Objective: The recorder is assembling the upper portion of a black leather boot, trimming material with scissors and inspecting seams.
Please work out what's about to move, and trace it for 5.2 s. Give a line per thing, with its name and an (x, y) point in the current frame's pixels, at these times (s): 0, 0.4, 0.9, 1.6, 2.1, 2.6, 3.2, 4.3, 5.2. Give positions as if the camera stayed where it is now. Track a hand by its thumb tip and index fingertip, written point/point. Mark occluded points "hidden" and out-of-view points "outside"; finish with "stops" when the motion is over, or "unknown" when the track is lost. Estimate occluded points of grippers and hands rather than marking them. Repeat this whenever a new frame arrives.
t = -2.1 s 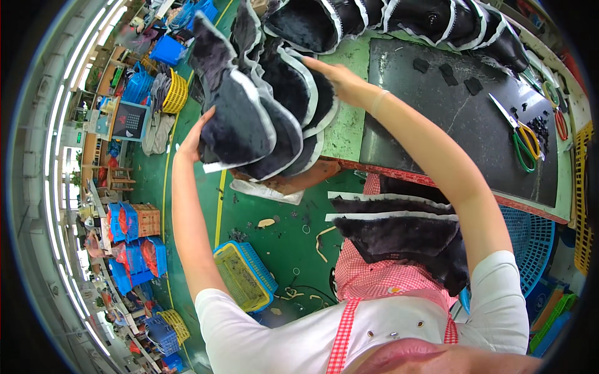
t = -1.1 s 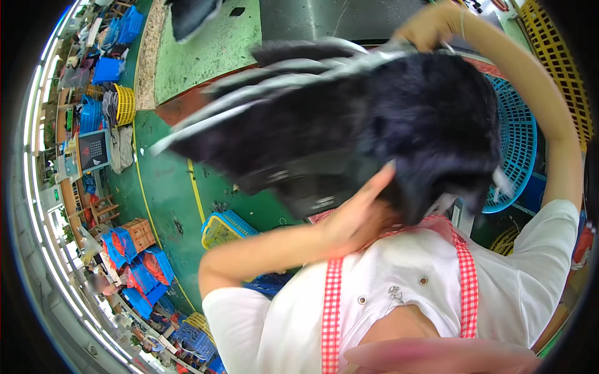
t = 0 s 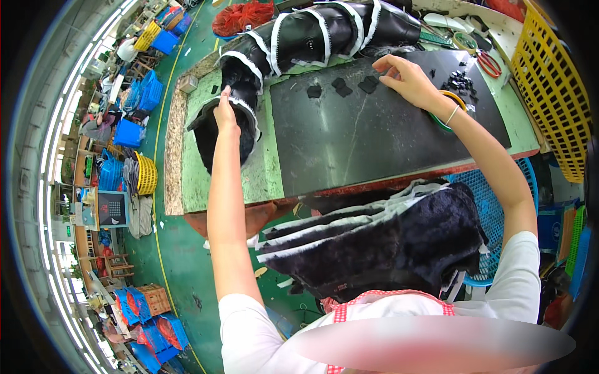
scissors with yellow and green handles: (449, 105) (425, 97) (412, 88) stops
black leather boot upper with white trim: (227, 129) (224, 94) (229, 100) stops
fur-lined black boot upper with zipper: hidden hidden hidden (362, 264) (410, 228) (395, 230) (400, 245) (412, 243) (424, 236)
small black zipper slider: hidden hidden hidden hidden (474, 96) (436, 163) (434, 202) hidden (414, 217)
left hand: (222, 89)/(228, 99) (218, 65)/(225, 68) (285, 183)/(288, 177) (321, 255)/(327, 222) (369, 191)/(368, 190) (318, 201)/(318, 196) (374, 229)/(371, 227) (407, 221)/(404, 217) (410, 212)/(406, 211)
right hand: (385, 80)/(380, 68) (453, 108)/(447, 93) (426, 100)/(428, 89) (399, 222)/(384, 219) (468, 103)/(470, 96) (448, 167)/(441, 162) (437, 209)/(428, 199) (452, 222)/(458, 216) (462, 230)/(462, 223)

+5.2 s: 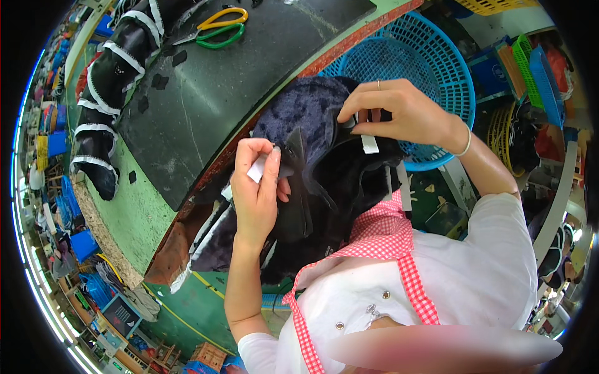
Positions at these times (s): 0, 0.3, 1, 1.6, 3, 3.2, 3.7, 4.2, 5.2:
fur-lined black boot upper with zipper: (314, 164) (312, 160) (306, 163) (275, 188) (265, 202) (264, 202) (267, 201) (271, 203) (271, 207)
small black zipper slider: (286, 151) (279, 145) (261, 153) (245, 161) (259, 189) (258, 190) (263, 190) (265, 189) hidden
left hand: (275, 151)/(274, 152) (270, 147)/(268, 149) (263, 152)/(260, 156) (239, 166)/(238, 158) (245, 182)/(252, 172) (247, 183)/(254, 172) (253, 183)/(258, 174) (257, 182)/(261, 173) (247, 161)/(254, 168)
right hand: (361, 127)/(354, 119) (357, 132)/(350, 120) (357, 135)/(359, 128) (290, 158)/(287, 148) (269, 180)/(262, 150) (266, 180)/(264, 153) (274, 176)/(269, 155) (276, 178)/(274, 157) (273, 180)/(268, 170)

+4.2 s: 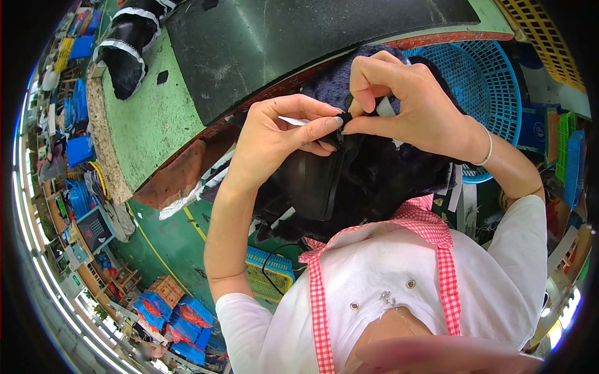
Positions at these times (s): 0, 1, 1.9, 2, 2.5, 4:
fur-lined black boot upper with zipper: (341, 150) (336, 155) (235, 25) (240, 36) (260, 56) (201, 43)
small black zipper slider: (341, 133) hidden hidden hidden (296, 46) (273, 13)
left hand: (334, 122)/(338, 115) (330, 96)/(331, 106) (217, 2)/(211, 2) (258, 38)/(254, 25) (295, 68)/(303, 80) (215, 77)/(189, 60)
right hand: (358, 126)/(370, 102) (351, 127)/(356, 114) (344, 56)/(321, 26) (314, 33)/(304, 8) (303, 52)/(309, 37) (281, 17)/(297, 17)

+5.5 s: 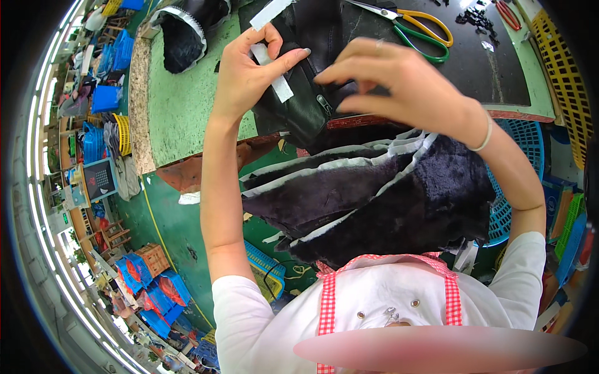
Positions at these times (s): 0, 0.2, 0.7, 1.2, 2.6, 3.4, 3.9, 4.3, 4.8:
scissors with yellow and green handles: (407, 24) (407, 24) (407, 24) (407, 24) (430, 44) (409, 104) (411, 20) (422, 27) (422, 27)
fur-lined black boot upper with zipper: (304, 70) (308, 69) (311, 72) (316, 76) (315, 71) (312, 138) (192, 96) (181, 50) (167, 71)
fur-lined black boot upper with zipper: hidden hidden hidden hidden hidden hidden (391, 219) (391, 219) (384, 236)
left hand: (306, 56)/(271, 58) (314, 54)/(282, 54) (318, 54)/(287, 54) (323, 55)/(301, 48) (306, 54)/(294, 43) (295, 111)/(290, 58) (214, 110)/(197, 100) (160, 32)/(172, 30) (275, 192)/(276, 184)
right hand: (355, 97)/(343, 78) (347, 117)/(339, 100) (353, 112)/(343, 85) (356, 126)/(360, 121) (420, 76)/(438, 59) (411, 133)/(425, 101) (431, 35)/(434, 20) (386, 153)/(376, 138) (406, 213)/(394, 186)

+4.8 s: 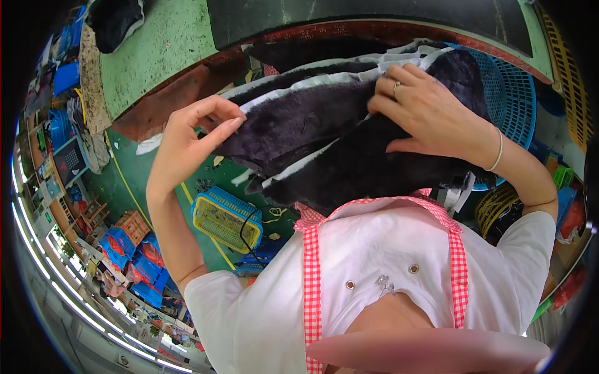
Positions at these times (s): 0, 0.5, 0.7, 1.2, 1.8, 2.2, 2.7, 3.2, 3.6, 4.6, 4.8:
fur-lined black boot upper with zipper: (374, 164) (358, 146) (351, 150) (328, 125) (404, 86) (364, 93) (356, 99) (363, 115) (376, 125) (387, 116) (389, 102)
small black zipper slider: hidden hidden hidden hidden hidden outside outside (387, 44) (371, 52) hidden hidden
left hand: (235, 119)/(237, 110) (276, 144)/(274, 132) (249, 178)/(246, 165) (177, 206)/(226, 187) (340, 51)/(319, 58) (289, 53)/(265, 55) (286, 55)/(278, 55) (321, 62)/(317, 62) (359, 60)/(356, 60) (346, 64)/(338, 58) (338, 55)/(330, 49)
right hand: (396, 140)/(382, 106) (402, 129)/(413, 107) (422, 137)/(418, 107) (343, 104)/(325, 79) outside outside (380, 78)/(369, 70) (398, 52)/(387, 39) (385, 57)/(381, 41) (432, 142)/(433, 137) (431, 142)/(435, 136)

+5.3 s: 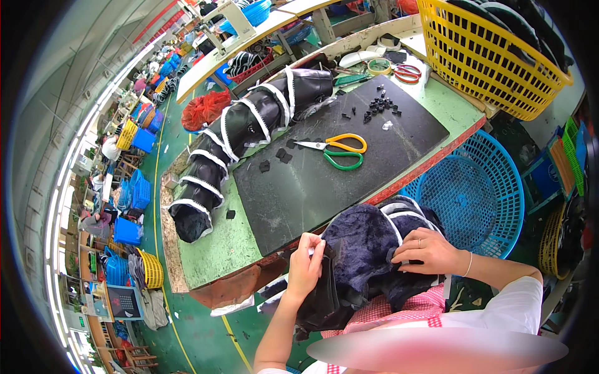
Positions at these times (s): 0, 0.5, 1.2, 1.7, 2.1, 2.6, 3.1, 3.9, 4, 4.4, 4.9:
fur-lined black boot upper with zipper: (348, 262) (348, 263) (343, 277) (329, 284) (331, 287) (335, 289) (333, 285) (335, 272) (339, 267) (341, 271) (324, 276)
left hand: (324, 243)/(321, 245) (320, 243)/(319, 245) (322, 265)/(321, 264) (320, 276)/(324, 270) (325, 277)/(328, 272) (325, 279)/(326, 273) (321, 282)/(328, 273) (300, 282)/(301, 280) (304, 275)/(304, 272) (307, 283)/(308, 279) (274, 289)/(277, 288)
right hand: (403, 269)/(401, 262) (401, 270)/(399, 265) (345, 261)/(345, 255) (338, 270)/(329, 253) (334, 276)/(325, 259) (341, 278)/(344, 270) (341, 279)/(343, 270) (340, 269)/(341, 260) (344, 259)/(345, 251) (340, 247)/(341, 240) (307, 260)/(307, 253)

